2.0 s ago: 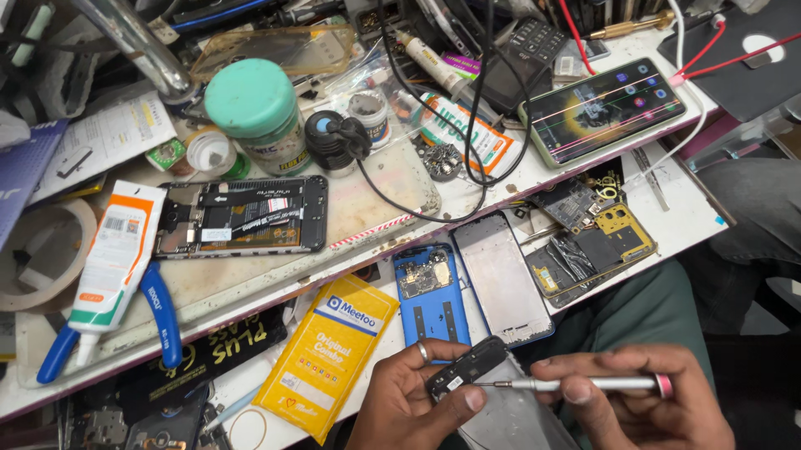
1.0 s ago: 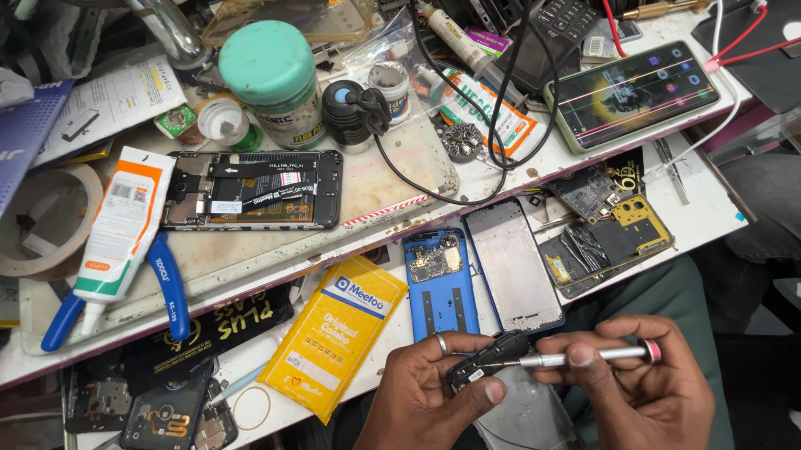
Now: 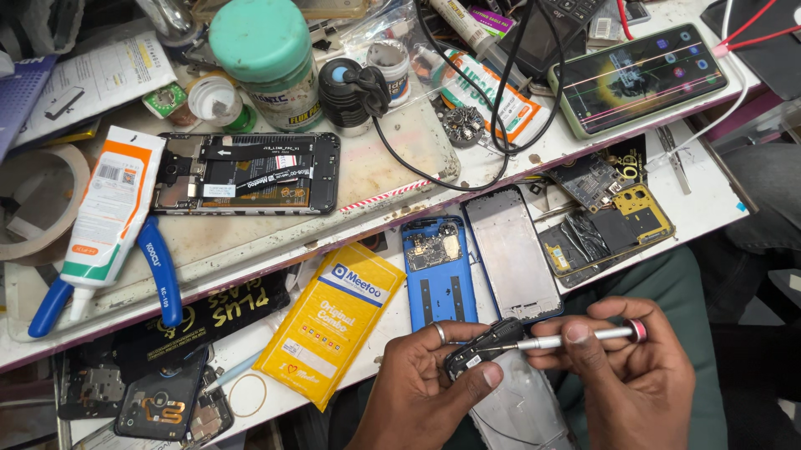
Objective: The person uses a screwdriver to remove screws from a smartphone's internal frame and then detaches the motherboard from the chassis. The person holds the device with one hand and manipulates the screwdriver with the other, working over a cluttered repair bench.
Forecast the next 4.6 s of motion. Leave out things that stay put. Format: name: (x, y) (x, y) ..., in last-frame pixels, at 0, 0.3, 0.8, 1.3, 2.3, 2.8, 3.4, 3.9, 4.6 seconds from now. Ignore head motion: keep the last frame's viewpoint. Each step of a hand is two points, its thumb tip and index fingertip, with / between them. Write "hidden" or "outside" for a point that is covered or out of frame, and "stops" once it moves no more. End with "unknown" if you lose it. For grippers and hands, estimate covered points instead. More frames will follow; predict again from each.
silver precision screwdriver with red cap: (566, 339) (563, 336) (560, 335) (558, 335) (514, 375) (544, 349) (540, 343) (556, 329) (527, 285)
grey smartphone chassis with black end piece: (513, 400) (513, 400) (512, 400) (512, 400) (494, 406) (490, 404) (489, 408) (481, 410) (455, 399)
left hand: (495, 375)/(495, 338) (495, 374)/(495, 338) (495, 370)/(495, 335) (493, 368)/(493, 334) (477, 366)/(481, 344) (472, 361)/(474, 334) (472, 365)/(477, 341) (478, 376)/(473, 356) (471, 372)/(467, 355)
right hand: (576, 320)/(588, 312) (575, 316)/(586, 309) (573, 317)/(583, 306) (572, 319)/(582, 305) (504, 368)/(531, 366) (529, 370)/(535, 342) (514, 369)/(510, 329) (517, 340)/(526, 320) (508, 288)/(517, 282)

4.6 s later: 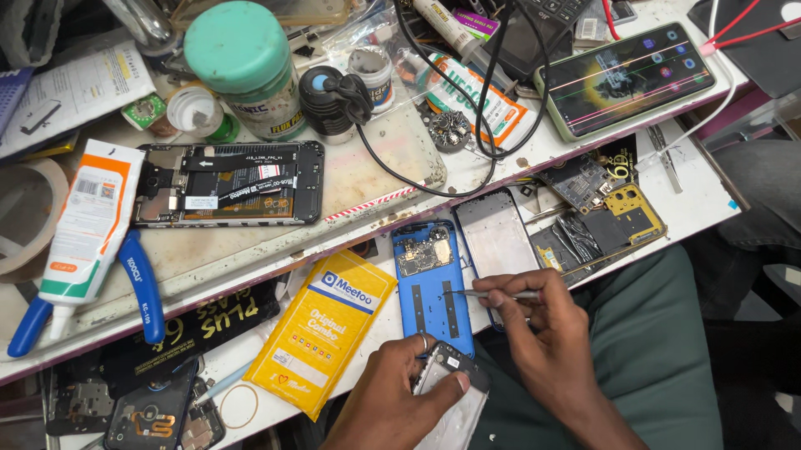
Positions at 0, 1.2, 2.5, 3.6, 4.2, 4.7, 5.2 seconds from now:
silver precision screwdriver with red cap: (516, 294) (517, 325) (528, 327) (528, 369) (521, 358) (535, 356) (559, 338)
grey smartphone chassis with black end piece: (447, 410) (456, 410) (466, 403) (474, 399) (473, 405) (485, 400) (500, 393)
left hand: (462, 382)/(458, 365) (466, 358)/(469, 335) (449, 347)/(451, 359) (445, 359)/(441, 353) (451, 356)/(447, 352) (451, 354)/(459, 364) (454, 353)/(479, 344)
right hand: (498, 297)/(506, 291) (524, 312)/(533, 307) (533, 319)/(547, 309) (490, 360)/(521, 353) (480, 379)/(510, 336) (490, 349)/(525, 330) (551, 325)/(584, 309)

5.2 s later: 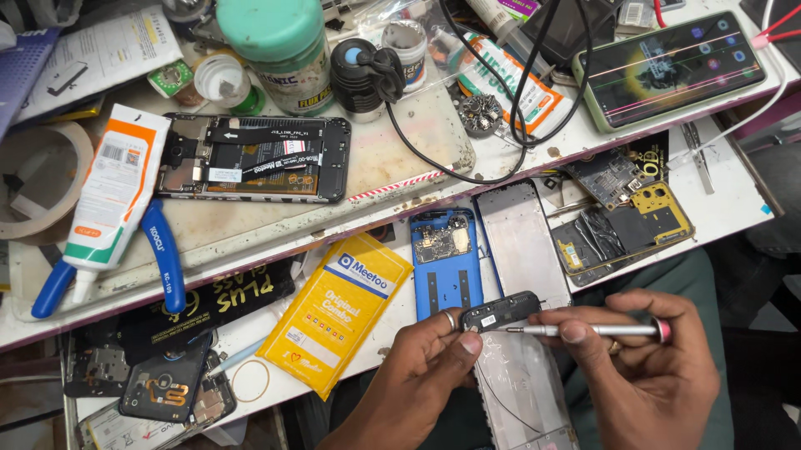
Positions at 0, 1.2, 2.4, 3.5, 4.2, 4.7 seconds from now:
left hand: (474, 338)/(499, 331) (487, 352)/(498, 325) (488, 349)/(501, 336) (494, 361)/(503, 333) stops

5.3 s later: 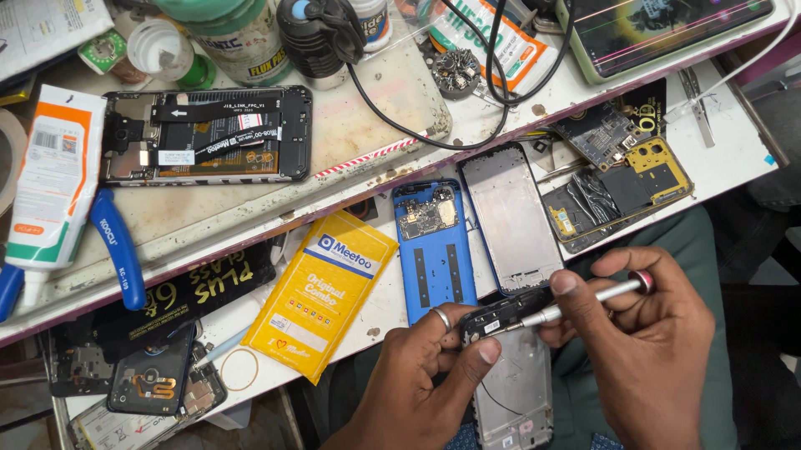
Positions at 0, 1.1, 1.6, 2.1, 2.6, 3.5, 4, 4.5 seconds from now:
silver precision screwdriver with red cap: (576, 304) (590, 323) (595, 329) (537, 359) (526, 343) hidden hidden outside
grey smartphone chassis with black end piece: (511, 375) (512, 373) (513, 374) (483, 359) (475, 354) (479, 352) (482, 356) (494, 337)
left hand: (491, 349)/(496, 328) (478, 343)/(487, 314) (479, 345)/(489, 313) (466, 330)/(473, 308) (453, 321)/(456, 287) (457, 323)/(463, 295) (459, 322)/(463, 299) (438, 312)/(432, 273)
right hand: (567, 281)/(593, 268) (588, 305)/(630, 288) (583, 321)/(631, 295) (501, 341)/(523, 323) (500, 356)/(535, 312) (612, 301)/(680, 281) outside (752, 320)/(780, 239)

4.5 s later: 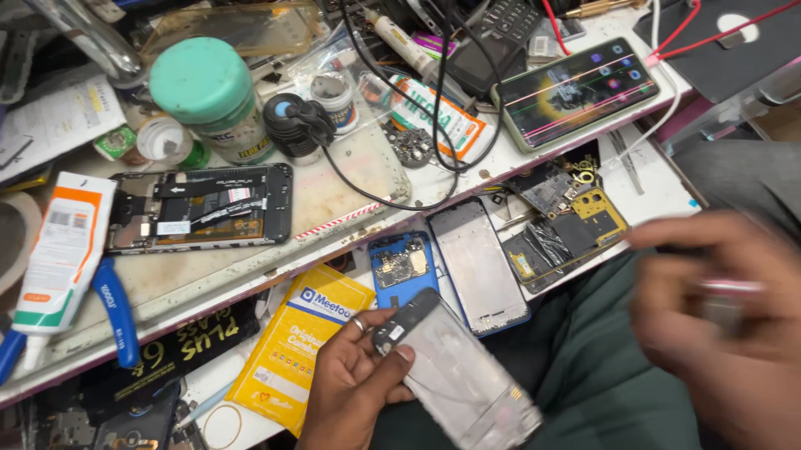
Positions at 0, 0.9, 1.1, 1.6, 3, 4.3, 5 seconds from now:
silver precision screwdriver with red cap: (728, 292) (577, 330) hidden hidden (527, 382) (592, 388) (575, 392)
grey smartphone chassis with black end piece: (458, 373) (450, 385) (437, 377) (430, 373) (428, 375) (403, 349) (412, 358)
left hand: (407, 351)/(402, 317) (385, 347)/(504, 365) (371, 344)/(456, 332) (364, 367)/(436, 336) (359, 342)/(453, 331) (442, 400)/(438, 343) (446, 417)/(452, 358)
right hand: (652, 339)/(664, 272) (503, 321)/(516, 291) (469, 384)/(474, 357) (478, 388)/(482, 366) (485, 375)/(484, 377) (548, 371)/(554, 371) (530, 370)/(541, 373)

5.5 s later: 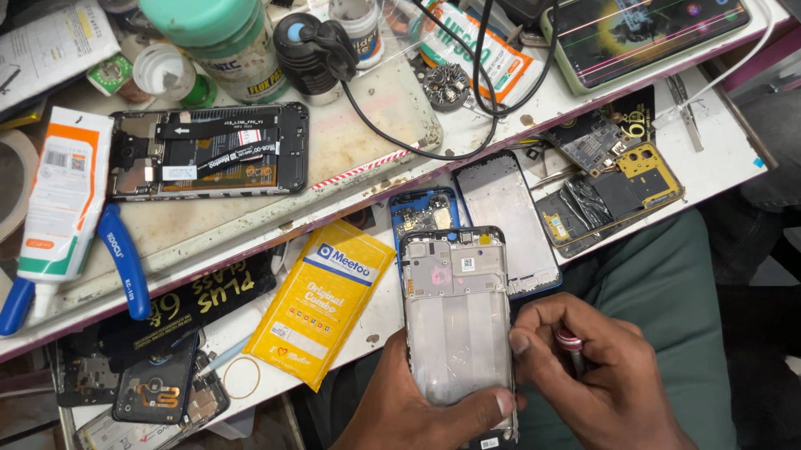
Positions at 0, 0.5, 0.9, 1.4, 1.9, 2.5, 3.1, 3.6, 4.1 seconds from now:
silver precision screwdriver with red cap: (573, 352) (578, 354) (568, 325) (615, 314) (552, 265) (466, 197) hidden hidden hidden
grey smartphone chassis with black end piece: (459, 337) (460, 341) (470, 348) (528, 387) (469, 360) (393, 326) (416, 368) (427, 372) (431, 378)
black motherboard with metal shields: (424, 216) (424, 216) (424, 216) (424, 216) (424, 216) (410, 258) (399, 291) (417, 302) (424, 309)
left hand: (504, 397)/(500, 323) (511, 400)/(495, 325) (522, 409)/(515, 326) (508, 429)/(519, 367) unknown
right hand: (520, 343)/(520, 343) (515, 342)/(518, 335) (524, 318)/(528, 327) (573, 294)/(566, 304) (453, 249)/(456, 212) (434, 240)/(432, 222) (438, 288)/(437, 272) (447, 299)/(440, 286) (453, 305)/(443, 287)

